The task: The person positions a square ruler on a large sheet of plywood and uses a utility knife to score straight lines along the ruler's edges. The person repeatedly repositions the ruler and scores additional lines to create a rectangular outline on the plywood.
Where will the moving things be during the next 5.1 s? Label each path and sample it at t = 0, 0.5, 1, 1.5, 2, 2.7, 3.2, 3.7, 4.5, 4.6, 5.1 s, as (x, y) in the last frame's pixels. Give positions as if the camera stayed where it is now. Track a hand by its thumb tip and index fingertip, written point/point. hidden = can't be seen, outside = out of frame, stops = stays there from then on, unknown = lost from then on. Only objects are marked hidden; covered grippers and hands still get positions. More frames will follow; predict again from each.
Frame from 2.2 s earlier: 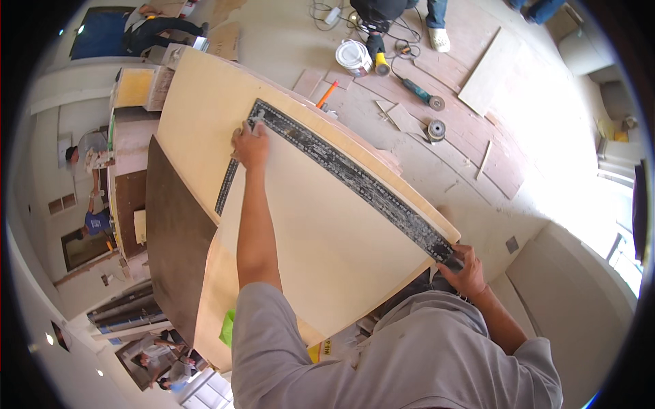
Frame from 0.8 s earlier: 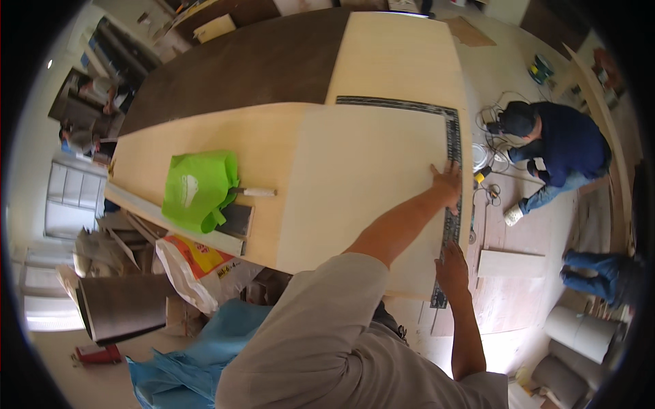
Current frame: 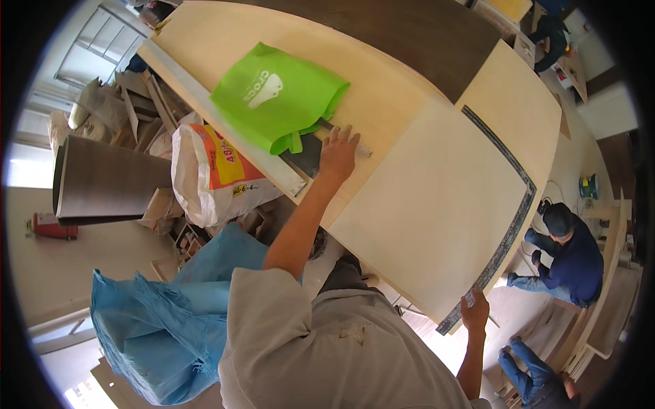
black metal L-shaped square ruler: (520, 223) (520, 223) (520, 223) (520, 223) (520, 223) (520, 223) (520, 223) (520, 223) (485, 254) (480, 251) (491, 243)
green tote bag: (277, 97) (274, 98) (271, 93) (276, 91) (271, 95) (269, 96) (276, 88) (423, 143) stops
steel scoring knife: hidden hidden hidden hidden hidden hidden hidden (446, 205) (425, 331) (417, 322) (411, 317)
left hand: (352, 151)/(360, 137) (326, 144)/(325, 127) (270, 99)/(262, 66) (249, 106)/(220, 84) (269, 125)/(265, 118) (269, 119)/(259, 114) (275, 118)/(270, 119) (422, 189)/(425, 179) (488, 231)/(513, 203) (494, 222)/(516, 193) (487, 227)/(509, 193)
right hand: (463, 299)/(472, 290) (466, 297)/(475, 289) (464, 298)/(474, 290) (464, 300)/(472, 293) (463, 302)/(471, 294) (453, 304)/(463, 297) (451, 294)/(461, 287) (451, 289)/(466, 279) (427, 340)/(440, 331) (418, 325)/(435, 316) (413, 325)/(429, 314)

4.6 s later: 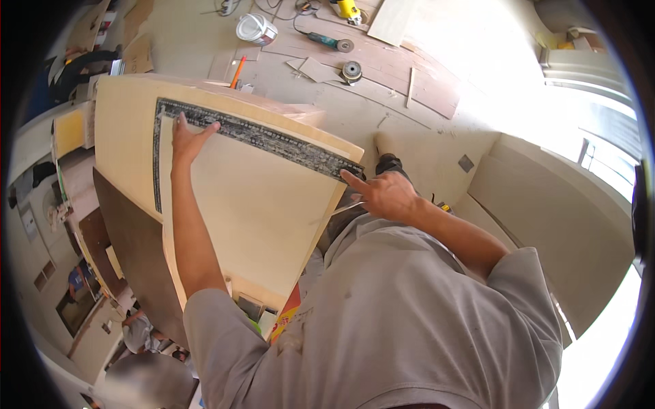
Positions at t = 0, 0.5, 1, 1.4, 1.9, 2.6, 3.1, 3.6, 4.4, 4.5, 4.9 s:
black metal L-shaped square ruler: (251, 133) (232, 128) (224, 128) (231, 125) (229, 117) (229, 121) (229, 119) (224, 120) stops
steel scoring knife: (353, 206) (352, 206) (353, 192) (212, 109) (178, 97) stops
left hand: (216, 127)/(178, 114) (226, 130)/(185, 116) (230, 130)/(188, 115) (232, 129)/(188, 116) (240, 125)/(199, 108) (238, 125)/(201, 107) (237, 121)/(201, 108) (235, 122)/(194, 106) unknown
right hand: (359, 197)/(346, 172) (364, 199)/(350, 171) (361, 201)/(351, 166) (233, 124)/(222, 98) (191, 105)/(176, 86) stops

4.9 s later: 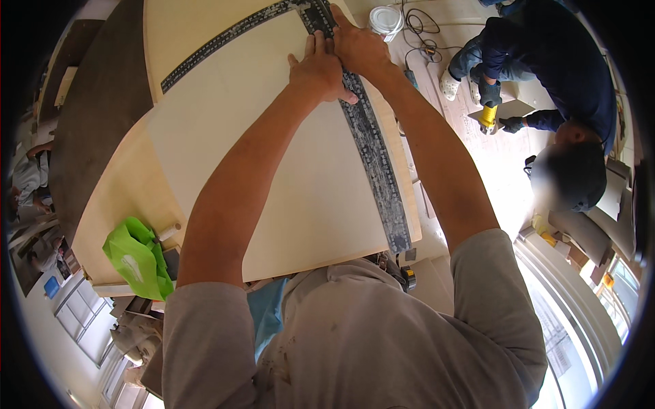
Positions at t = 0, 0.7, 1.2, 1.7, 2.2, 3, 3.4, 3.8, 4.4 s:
steel scoring knife: (330, 15) (336, 13) (336, 14) (335, 11) (340, 26) (373, 105) (387, 164) (389, 163) (380, 117)
left hand: (352, 100)/(330, 38) (353, 101)/(328, 39) (354, 100)/(328, 39) (353, 99)/(330, 38) (350, 97)/(329, 37) (348, 96)/(325, 36) (345, 96)/(324, 37) (351, 111)/(333, 52) (363, 173)/(345, 101)
right hand: (331, 39)/(336, 8) (340, 36)/(340, 23) (342, 35)/(347, 31) (333, 42)/(339, 8) (343, 52)/(348, 20) (380, 142)/(384, 106) (385, 187)/(401, 157) (386, 187)/(395, 166) (380, 153)/(392, 119)

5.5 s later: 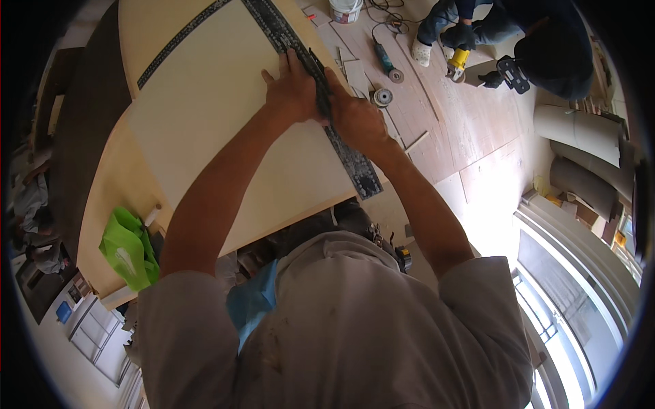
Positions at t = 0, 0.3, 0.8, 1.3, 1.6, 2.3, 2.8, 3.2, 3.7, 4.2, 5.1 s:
black metal L-shaped square ruler: (305, 63) (305, 63) (305, 63) (305, 63) (305, 63) (305, 63) (305, 63) (305, 63) (305, 63) (291, 76) (279, 74)
steel scoring knife: (321, 75) (345, 108) (431, 147) (400, 141) (330, 55) outside outside outside (317, 38) (341, 186) (341, 186)
left hand: (322, 119)/(303, 71) (319, 121)/(299, 67) (316, 119)/(290, 67) stops
right hand: (333, 107)/(332, 71) (357, 145)/(354, 111) (413, 165)/(431, 137) (393, 170)/(396, 151) (331, 82)/(342, 56) (276, 16)/outside (274, 9)/outside (277, 5)/outside (317, 64)/(331, 51) (360, 204)/(363, 199) (363, 207)/(366, 206)

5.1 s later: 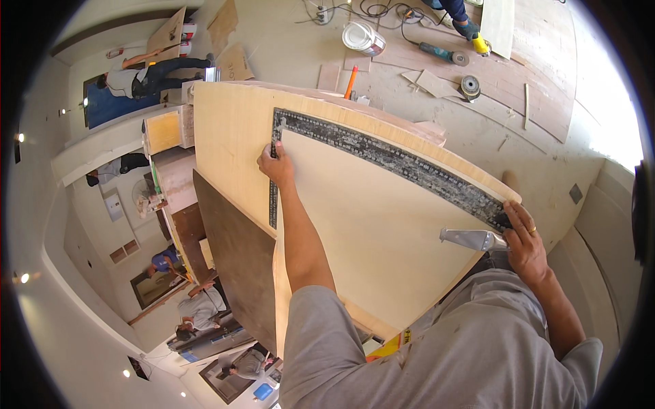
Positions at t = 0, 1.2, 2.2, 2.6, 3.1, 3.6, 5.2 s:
black metal L-shaped square ruler: (374, 152) (374, 154) (383, 164) (382, 163) (380, 164) (374, 155) (374, 160)
right hand: (511, 236)/(512, 234) (511, 236)/(512, 236) (502, 242)/(506, 238) (500, 242)/(505, 238) (503, 243)/(505, 236) (508, 240)/(510, 236) (501, 240)/(497, 215)

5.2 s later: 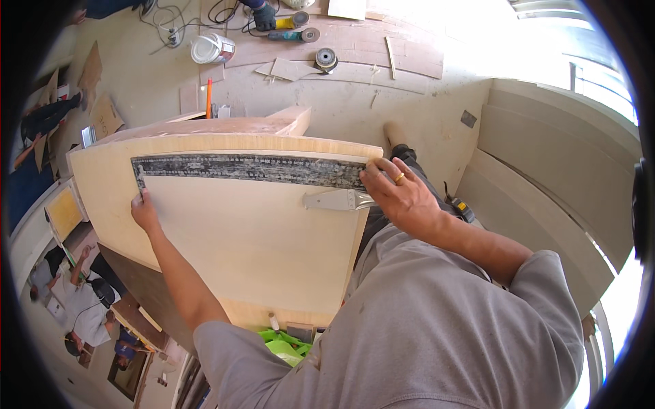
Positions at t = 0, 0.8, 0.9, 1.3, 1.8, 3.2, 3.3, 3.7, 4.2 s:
black metal L-shaped square ruler: (241, 166) (243, 154) (245, 153) (237, 137) stops
steel scoring knife: (342, 200) (358, 187) (350, 183) (341, 184) (321, 192) (151, 148) (150, 150) (150, 154) (157, 153)
left hand: (146, 186)/(139, 190) (278, 169)/(221, 150) (277, 168)/(221, 149) (281, 167)/(223, 147) (287, 160)/(228, 143) (294, 160)/(236, 143) stops
right hand: (382, 198)/(367, 175) (383, 183)/(374, 164) (371, 187)/(357, 170) (349, 224)/(336, 201) (363, 199)/(354, 185) (169, 146)/(151, 137) (169, 146)/(151, 137) (174, 148)/(153, 139) (184, 147)/(163, 137)

